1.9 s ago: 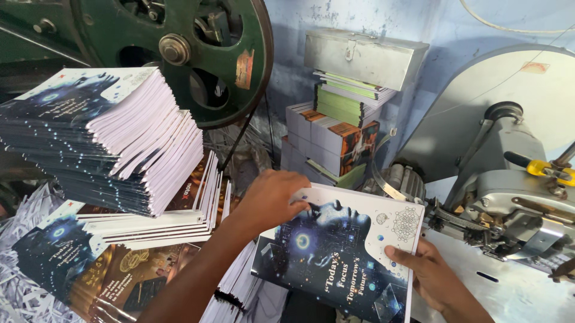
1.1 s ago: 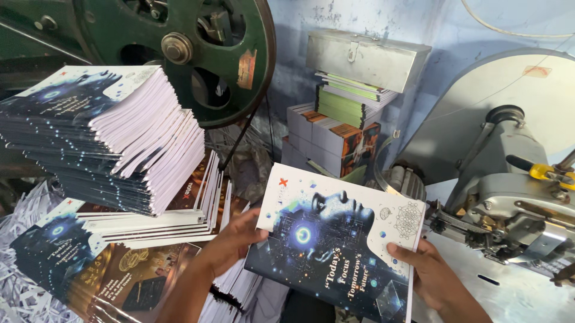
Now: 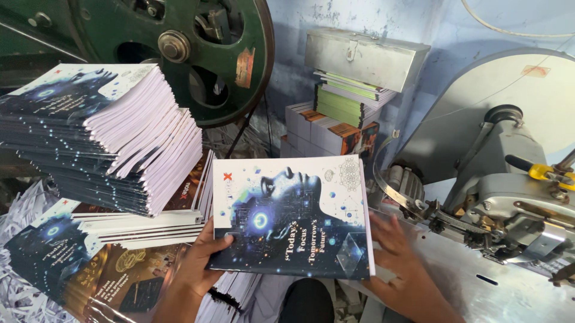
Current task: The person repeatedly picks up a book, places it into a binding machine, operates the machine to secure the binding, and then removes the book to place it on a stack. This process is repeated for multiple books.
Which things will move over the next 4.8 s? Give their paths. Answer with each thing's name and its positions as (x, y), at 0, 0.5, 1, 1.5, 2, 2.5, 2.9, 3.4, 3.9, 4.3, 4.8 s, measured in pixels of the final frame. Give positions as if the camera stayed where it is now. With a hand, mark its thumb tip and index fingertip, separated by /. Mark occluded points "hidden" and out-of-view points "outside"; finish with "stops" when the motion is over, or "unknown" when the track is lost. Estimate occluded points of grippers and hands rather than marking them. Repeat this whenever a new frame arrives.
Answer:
dark blue notebook with face and space cover: (290, 216) (279, 210) (299, 200) (314, 220) (321, 225) (328, 232) (332, 236) (350, 243) (361, 249) (376, 256) (395, 266)
left hand: (230, 240)/(232, 212) (165, 199)/(217, 207) (235, 200)/(233, 203) (272, 179)/(270, 180) (290, 181)/(286, 182) (300, 185)/(293, 185) (304, 188)/(295, 188) (321, 194)/(310, 176) (333, 199)/(325, 181) (349, 205)/(339, 187) (362, 212)/(351, 193)
right hand: (361, 274)/(351, 247) (349, 263)/(338, 252) (351, 244)/(345, 238) (368, 226)/(361, 221) (379, 220)/(373, 227) (380, 228)/(379, 234) (386, 233)/(385, 238) (407, 242)/(404, 246) (423, 249)/(420, 255) (444, 256)/(440, 264) (464, 263)/(460, 270)

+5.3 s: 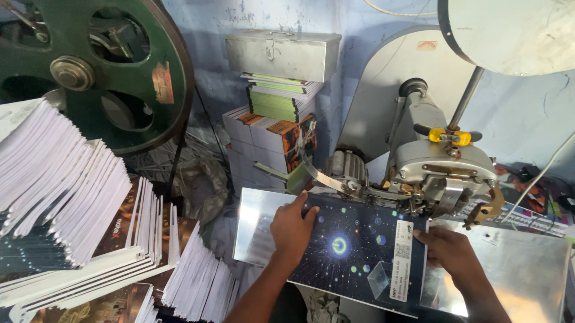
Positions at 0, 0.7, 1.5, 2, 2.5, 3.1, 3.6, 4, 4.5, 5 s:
dark blue notebook with face and space cover: (359, 250) (377, 252) (382, 252) (386, 253) (398, 256) (419, 261) (428, 263) (428, 263) (435, 264) (455, 267)
left hand: (317, 210)/(304, 192) (334, 213)/(320, 195) (334, 216)/(327, 195) (336, 221)/(328, 201) (344, 229)/(345, 209) (361, 230)/(363, 212) (369, 232)/(369, 213) (369, 232)/(370, 212) (376, 233)/(376, 213) (393, 238)/(393, 216)
right hand: (420, 234)/(417, 238) (427, 241)/(443, 214) (436, 242)/(448, 212) (438, 243)/(448, 212) (450, 238)/(464, 221) (442, 239)/(444, 211) (449, 240)/(453, 213) (449, 240)/(453, 213) (445, 233)/(457, 215) (442, 227)/(443, 218)

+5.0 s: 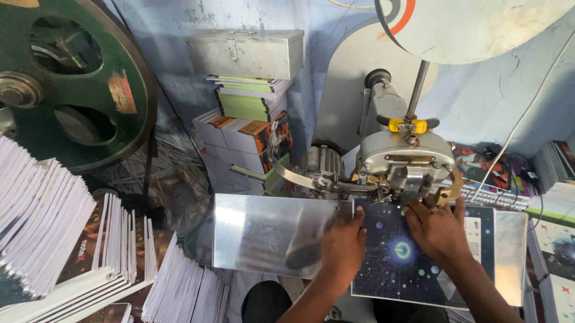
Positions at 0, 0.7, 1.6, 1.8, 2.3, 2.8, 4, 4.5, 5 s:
dark blue notebook with face and space cover: (422, 252) (441, 253) (448, 254) (451, 256) (455, 254) (467, 258) (510, 253) (547, 249) outside
left hand: (363, 231)/(362, 208) (381, 234)/(380, 211) (387, 235)/(385, 211) (388, 238)/(385, 211) (392, 256)/(388, 211) (396, 264)/(381, 211) (395, 262)/(385, 212) (397, 264)/(386, 212) (448, 286)/(423, 242)
right hand: (409, 214)/(410, 205) (416, 216)/(416, 201) (421, 216)/(428, 210) (423, 217)/(434, 225) (456, 241)/(450, 203) (472, 240)/(461, 202) (524, 229)/(521, 204) outside outside

